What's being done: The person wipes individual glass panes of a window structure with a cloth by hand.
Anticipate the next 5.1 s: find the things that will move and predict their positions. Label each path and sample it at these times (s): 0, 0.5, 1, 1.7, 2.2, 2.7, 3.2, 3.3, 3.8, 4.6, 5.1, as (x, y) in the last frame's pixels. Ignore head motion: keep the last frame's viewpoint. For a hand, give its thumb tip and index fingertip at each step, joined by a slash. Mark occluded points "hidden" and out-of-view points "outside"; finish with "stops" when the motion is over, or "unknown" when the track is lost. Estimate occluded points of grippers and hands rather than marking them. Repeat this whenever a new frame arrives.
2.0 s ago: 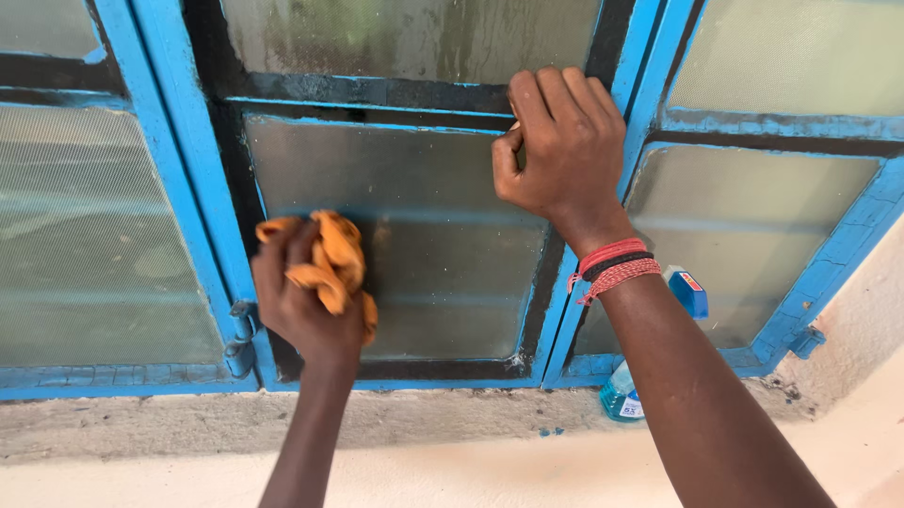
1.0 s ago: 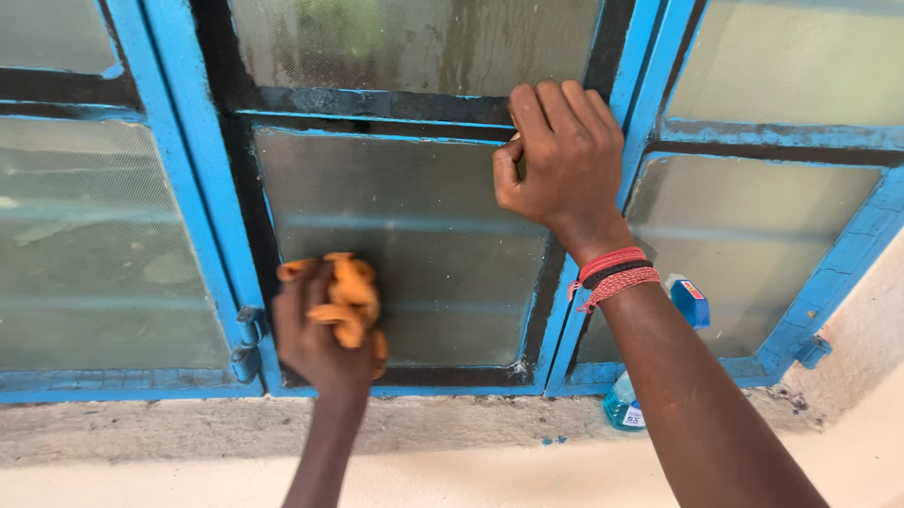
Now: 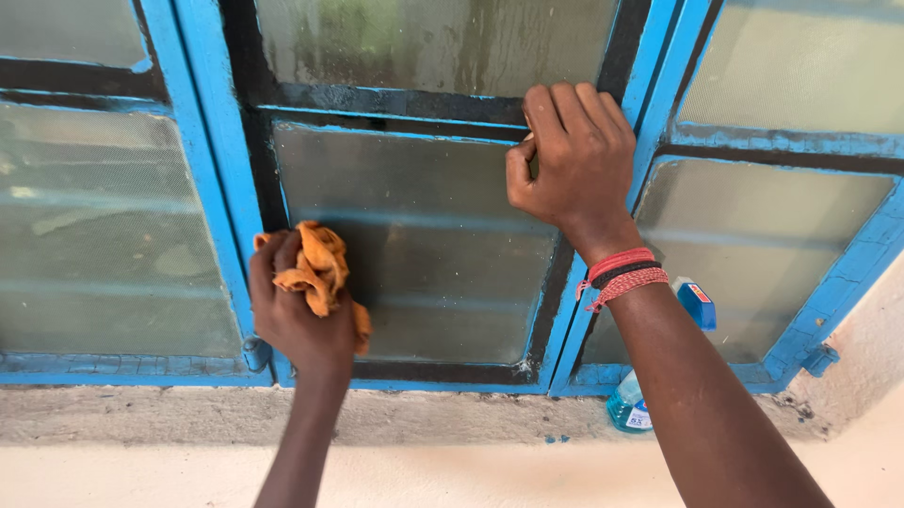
orange cloth: (316, 272) (419, 236) (296, 168) (338, 319) (354, 282) (342, 268) (322, 242) (326, 246) (311, 200) (440, 204) (319, 219)
left hand: (329, 270)/(301, 236) (424, 230)/(409, 192) (301, 168)/(283, 135) (350, 307)/(327, 286) (371, 266)/(344, 239) (357, 254)/(331, 228) (336, 230)/(312, 200) (335, 233)/(313, 203) (323, 185)/(304, 146) (444, 208)/(441, 157) (328, 206)/(309, 168)

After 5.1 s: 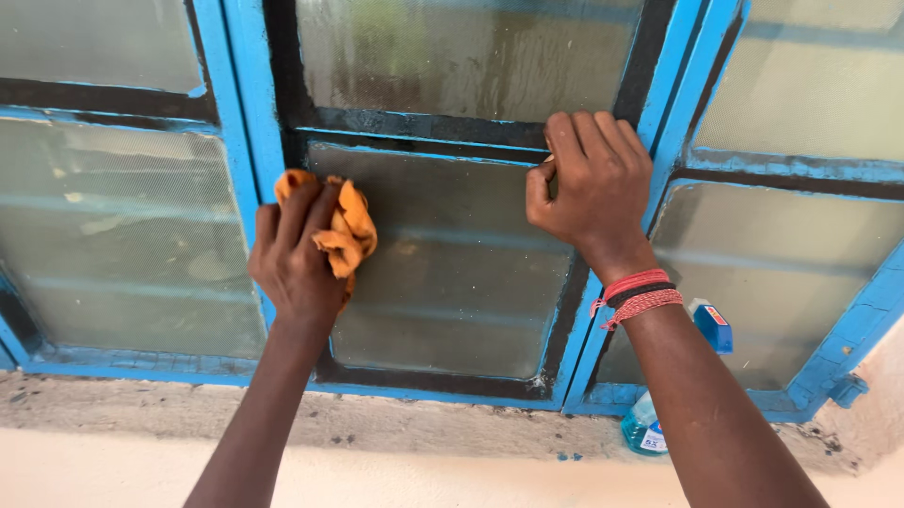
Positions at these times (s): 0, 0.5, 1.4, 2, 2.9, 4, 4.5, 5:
orange cloth: (339, 226) (409, 283) (358, 337) (359, 340) (392, 358) (357, 338) (357, 335) (348, 338)
left hand: (348, 214)/(332, 178) (415, 277)/(404, 245) (372, 322)/(352, 304) (384, 335)/(358, 309) (402, 370)/(399, 329) (381, 333)/(358, 304) (372, 329)/(353, 303) (370, 326)/(347, 301)

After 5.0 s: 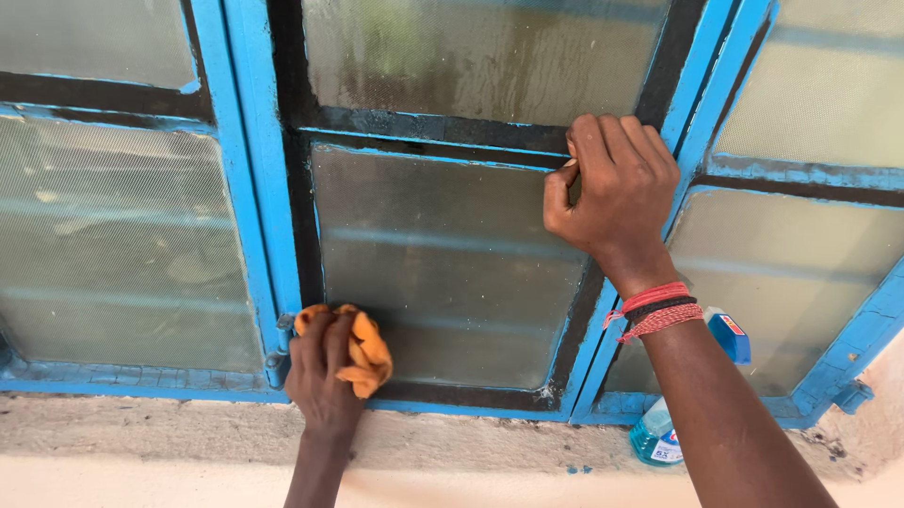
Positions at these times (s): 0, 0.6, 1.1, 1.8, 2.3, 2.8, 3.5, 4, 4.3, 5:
orange cloth: (355, 350) (355, 347) (365, 349) (356, 342) (313, 344) (384, 296) (400, 318) (401, 338) (383, 326) (341, 339)
left hand: (377, 337)/(353, 311) (375, 340)/(353, 314) (383, 339)/(364, 316) (383, 346)/(336, 314) (363, 356)/(292, 330) (297, 333)/(266, 284) (292, 335)/(231, 296) (293, 323)/(231, 283) (297, 319)/(231, 281) (300, 327)/(235, 284)
right hand: (577, 161)/(577, 151) (576, 164)/(580, 152) (581, 164)/(584, 158) (412, 314)/(398, 289) (309, 364)/(305, 305) (397, 329)/(396, 277) (387, 343)/(401, 301) (391, 348)/(396, 322) (382, 345)/(381, 317) (344, 364)/(338, 328)

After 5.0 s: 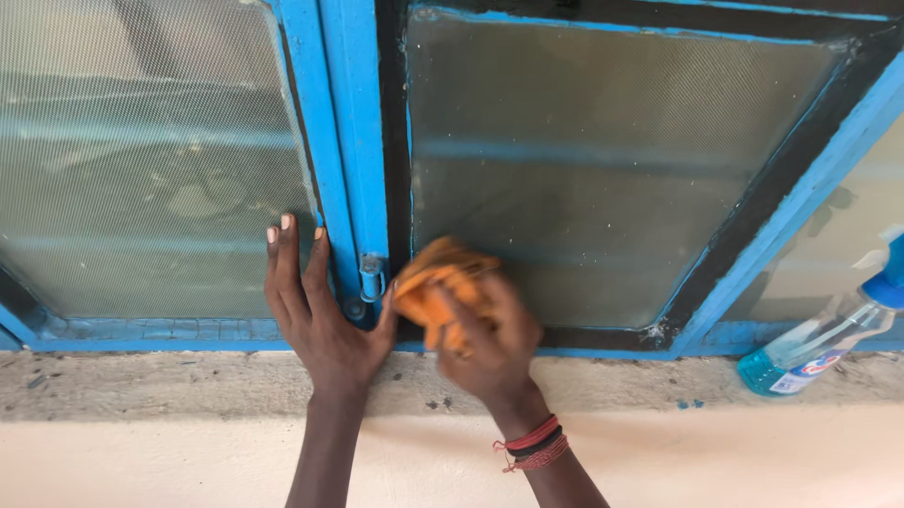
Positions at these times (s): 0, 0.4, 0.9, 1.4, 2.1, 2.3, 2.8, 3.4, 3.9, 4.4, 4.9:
orange cloth: (445, 291) (512, 273) (499, 276) (440, 290) (386, 254) (396, 199) (380, 94) (357, 54) (351, 149) (352, 178) (324, 121)
left hand: (401, 280)/(323, 232) (396, 275)/(323, 235) (394, 279)/(322, 239) (354, 295)/(320, 238) (331, 296)/(316, 239) (333, 296)/(317, 240) (333, 302)/(316, 241) stops
right hand: (448, 319)/(445, 278) (489, 309)/(517, 259) (489, 305)/(505, 262) (446, 318)/(439, 275) (388, 276)/(369, 229) (399, 223)/(384, 164) (384, 147)/(375, 65) (355, 123)/(339, 22) (357, 209)/(333, 109) (358, 224)/(329, 126) (335, 189)/(259, 75)

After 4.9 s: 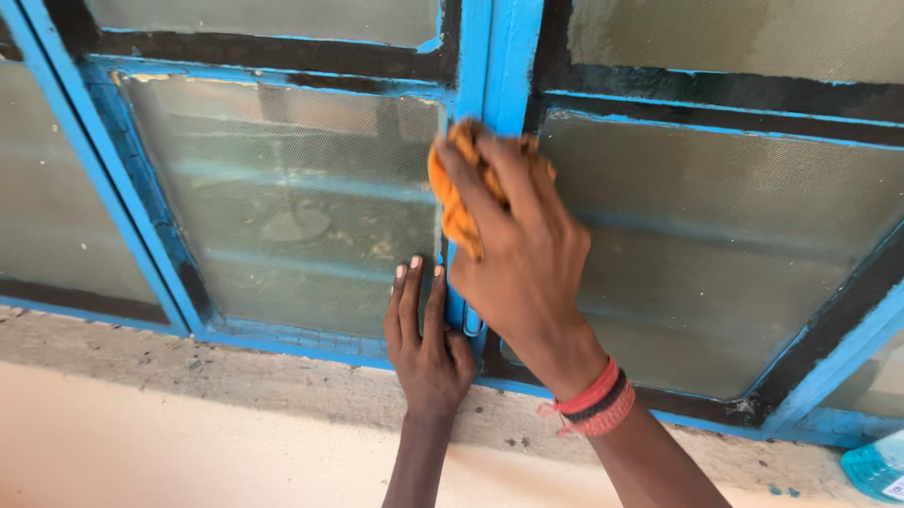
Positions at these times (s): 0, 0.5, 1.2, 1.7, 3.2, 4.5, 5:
orange cloth: (477, 181) (480, 117) (476, 166) (470, 203) (481, 323) (517, 334) (506, 350)
right hand: (471, 230)/(444, 148) (471, 183)/(435, 122) (479, 207)/(449, 170) (476, 244)/(451, 210) (483, 322)/(462, 293) (506, 323)/(485, 280) (492, 321)/(477, 282)

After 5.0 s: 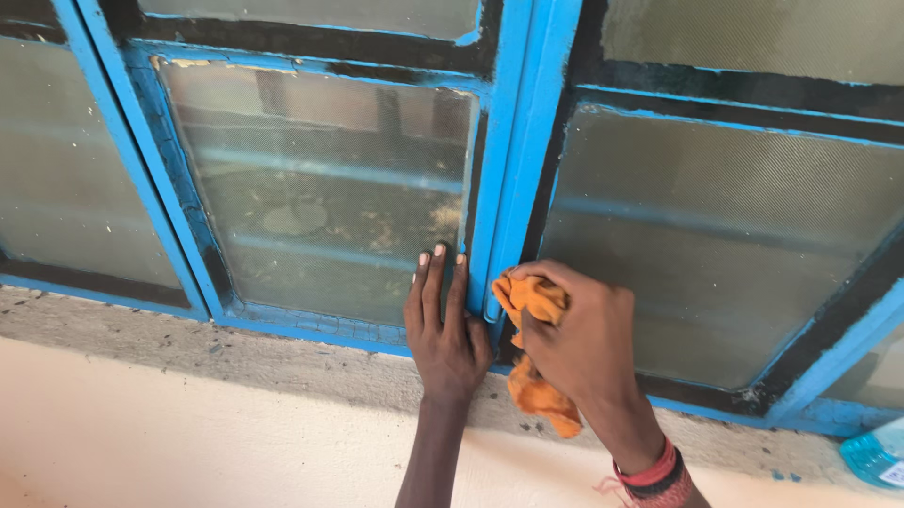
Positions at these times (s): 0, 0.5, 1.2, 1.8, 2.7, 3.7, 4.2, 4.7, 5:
orange cloth: (537, 333) (522, 324) (523, 320) (504, 319) (514, 305) (519, 321) (539, 326) (508, 324) (510, 342)
right hand: (523, 305)/(510, 267) (518, 299)/(502, 266) (531, 306)/(503, 275) (508, 301)/(482, 271) (521, 293)/(497, 266) (527, 302)/(505, 272) (546, 311)/(520, 279) (499, 349)/(478, 318) (498, 358)/(484, 327)

